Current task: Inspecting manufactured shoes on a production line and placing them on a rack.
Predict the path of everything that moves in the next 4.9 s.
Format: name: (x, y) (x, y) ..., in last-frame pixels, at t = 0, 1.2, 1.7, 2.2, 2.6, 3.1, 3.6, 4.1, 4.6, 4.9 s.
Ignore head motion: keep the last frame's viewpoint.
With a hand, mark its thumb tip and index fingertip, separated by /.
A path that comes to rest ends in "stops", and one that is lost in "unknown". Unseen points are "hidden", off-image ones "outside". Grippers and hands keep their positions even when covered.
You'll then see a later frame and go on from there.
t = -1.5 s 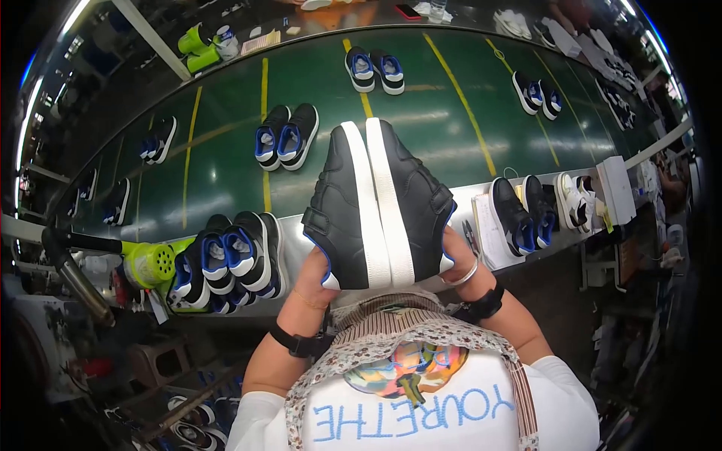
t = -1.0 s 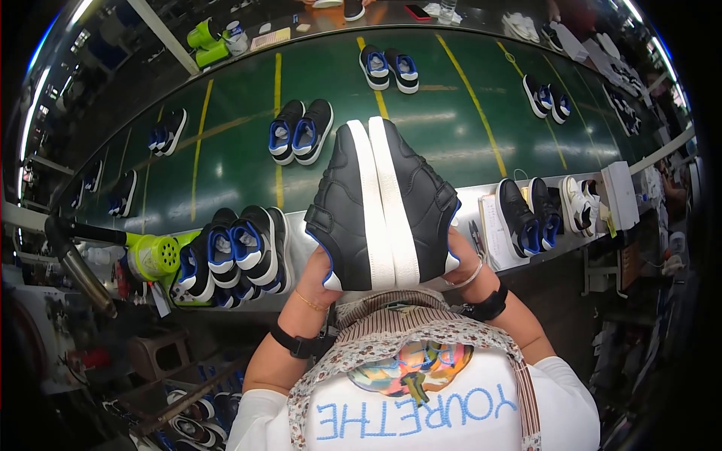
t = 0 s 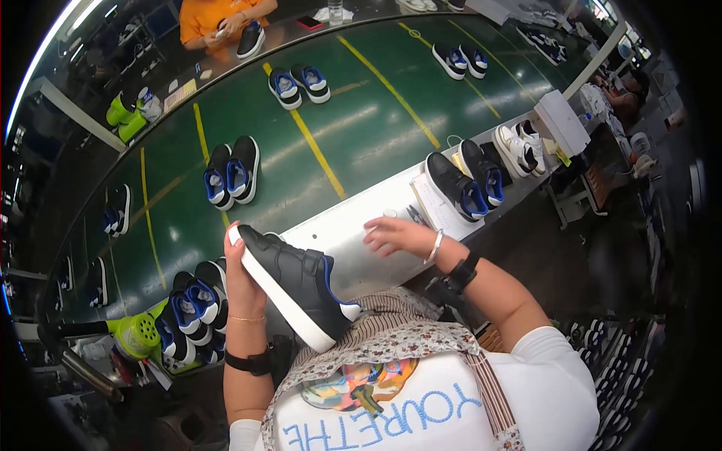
black sneaker with white sole: (293, 284) (284, 306) (270, 308) (270, 310) (271, 314) (275, 311) (279, 310) (273, 291) (364, 249) (389, 243)
small white cleaning pad: hidden (289, 287) (291, 309) (288, 308) (273, 296) (365, 232) (400, 240) (378, 255) hidden hidden
left hand: (240, 241)/(242, 222) (263, 257)/(256, 243) (254, 263)/(245, 246) (250, 267)/(242, 249) (253, 270)/(240, 247) (242, 269)/(245, 247) (245, 265)/(249, 250) (227, 251)/(248, 219) (276, 244)/(261, 238) (256, 213)/(232, 198)
right hand: (376, 234)/(367, 228) (301, 294)/(321, 296) (305, 313)/(325, 312) (302, 311)/(322, 311) (287, 300)/(308, 298) (365, 238)/(375, 240) (399, 244)/(405, 242) (325, 304)/(304, 291) (388, 262)/(385, 227) (413, 266)/(411, 227)

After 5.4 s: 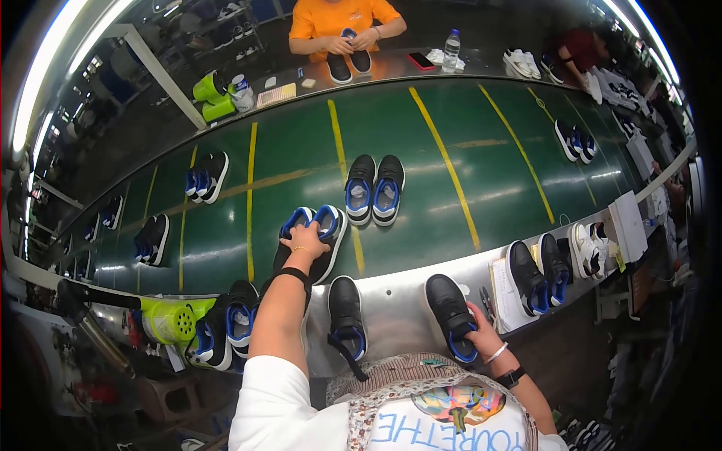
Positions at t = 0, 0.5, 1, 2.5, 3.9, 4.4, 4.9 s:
black sneaker with white sole: (451, 317) (406, 326) stops
pair of black sneakers with blue lining: (310, 241) (364, 320) (353, 352) outside outside outside hidden
left hand: (327, 251)/(316, 231) (349, 331)/(360, 333) (338, 367)/(345, 354) outside outside outside outside
right hand: (462, 335)/(467, 302) (406, 291)/(408, 263) (391, 336)/(393, 290) outside/(208, 428) outside outside outside

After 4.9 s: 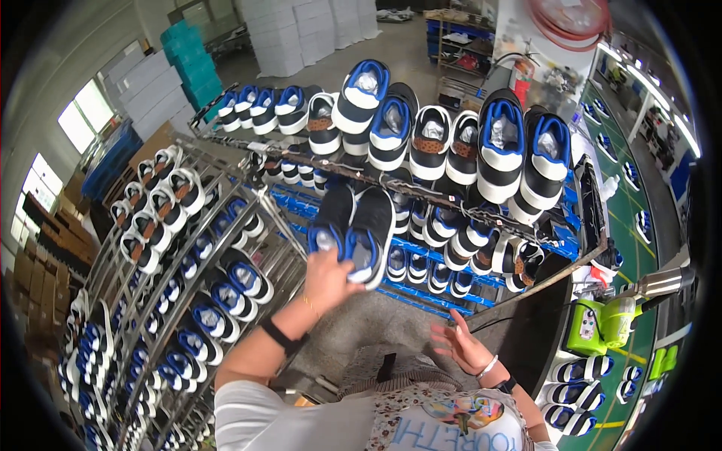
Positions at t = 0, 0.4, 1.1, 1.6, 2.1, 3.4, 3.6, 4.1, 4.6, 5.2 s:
pair of black sneakers with blue lining: (352, 235) (353, 187) hidden hidden hidden hidden hidden hidden hidden hidden
left hand: (361, 290)/(349, 272) (356, 207)/(354, 176) (419, 325)/(429, 316) (514, 429)/(525, 423) outside outside outside outside outside outside
right hand: (457, 327)/(451, 311) (454, 330)/(454, 319) (487, 411)/(483, 403) outside outside outside outside outside outside outside

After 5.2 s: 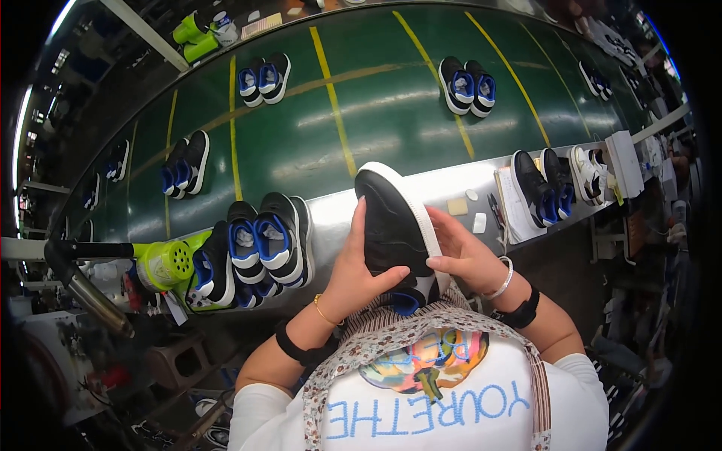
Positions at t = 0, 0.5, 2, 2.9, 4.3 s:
black sneaker with white sole: (348, 232) (348, 232) (348, 232) (346, 236) (315, 229)
black sneaker with white sole: (398, 233) (409, 226) (387, 238) (413, 217) (364, 238)
left hand: (403, 271)/(361, 198) (431, 291)/(394, 210) (371, 241)/(377, 213) (321, 238)/(313, 228) (305, 224)/(322, 221)
right hand: (429, 265)/(421, 209) (427, 197)/(409, 166) (408, 162)/(397, 142) (409, 225)/(424, 200) (336, 208)/(370, 208)

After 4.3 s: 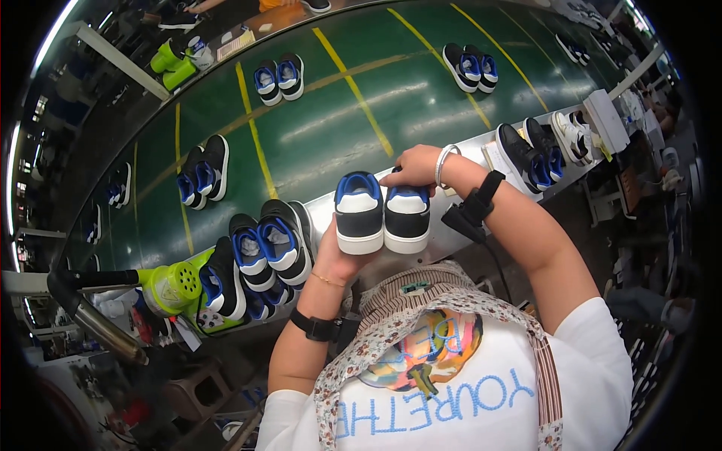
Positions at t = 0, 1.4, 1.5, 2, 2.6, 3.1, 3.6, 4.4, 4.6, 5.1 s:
black sneaker with white sole: (359, 212) (410, 40) (415, 45) stops
black sneaker with white sole: (407, 214) (438, 43) (449, 53) stops
black sneaker with white sole: (461, 68) (461, 68) (459, 65) (452, 63) (381, 124) (337, 161) (327, 168) (326, 178) (326, 191) (340, 222)
black sneaker with white sole: (483, 69) (483, 69) (481, 63) (477, 66) (452, 101) (401, 136) (393, 139) (398, 146) (400, 159) (412, 180)
left hand: (353, 206)/(369, 199) (423, 91)/(413, 65) (425, 106)/(417, 82) (393, 150)/(383, 138) (338, 135)/(405, 102) (291, 163)/(356, 142) (275, 177)/(344, 147) (269, 195)/(342, 153) (272, 212)/(334, 158) (300, 262)/(354, 194)
right hand: (383, 184)/(410, 182) (477, 93)/(480, 77) (475, 85)/(474, 69) (465, 90)/(466, 78) (508, 89)/(438, 94) (438, 117)/(383, 136) (425, 117)/(371, 139) (450, 123)/(373, 147) (438, 145)/(380, 146) (432, 112)/(391, 133)

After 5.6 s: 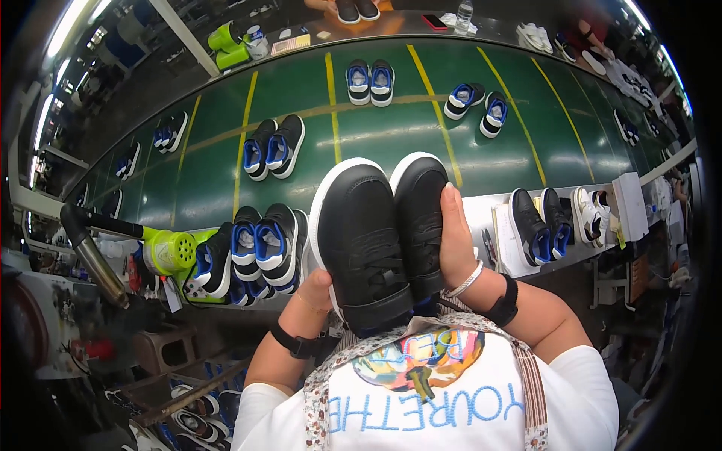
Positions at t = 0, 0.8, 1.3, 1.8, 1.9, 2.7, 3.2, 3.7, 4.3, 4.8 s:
black sneaker with white sole: (361, 248) (362, 214) (364, 215) (366, 214) (365, 214) (318, 194) (321, 193) (338, 221) (374, 239) (371, 246)
black sneaker with white sole: (422, 231) (412, 209) (414, 208) (417, 208) (416, 208) (455, 180) (449, 182) (407, 246) hidden hidden
left hand: (329, 280)/(372, 226) (341, 204)/(366, 196) (341, 202)/(367, 194) (344, 204)/(370, 194) (345, 204)/(370, 195) (314, 205)/(319, 203) (303, 207)/(315, 203) (293, 224)/(349, 203) (334, 212)/(356, 200) (354, 217)/(351, 218)
right hand: (450, 185)/(424, 191) (433, 195)/(400, 196) (434, 194)/(399, 194) (436, 195)/(402, 194) (438, 197)/(403, 195) (464, 189)/(457, 190) (461, 189)/(453, 188) (423, 236)/(424, 242) (393, 195)/(377, 185) (386, 208)/(379, 191)

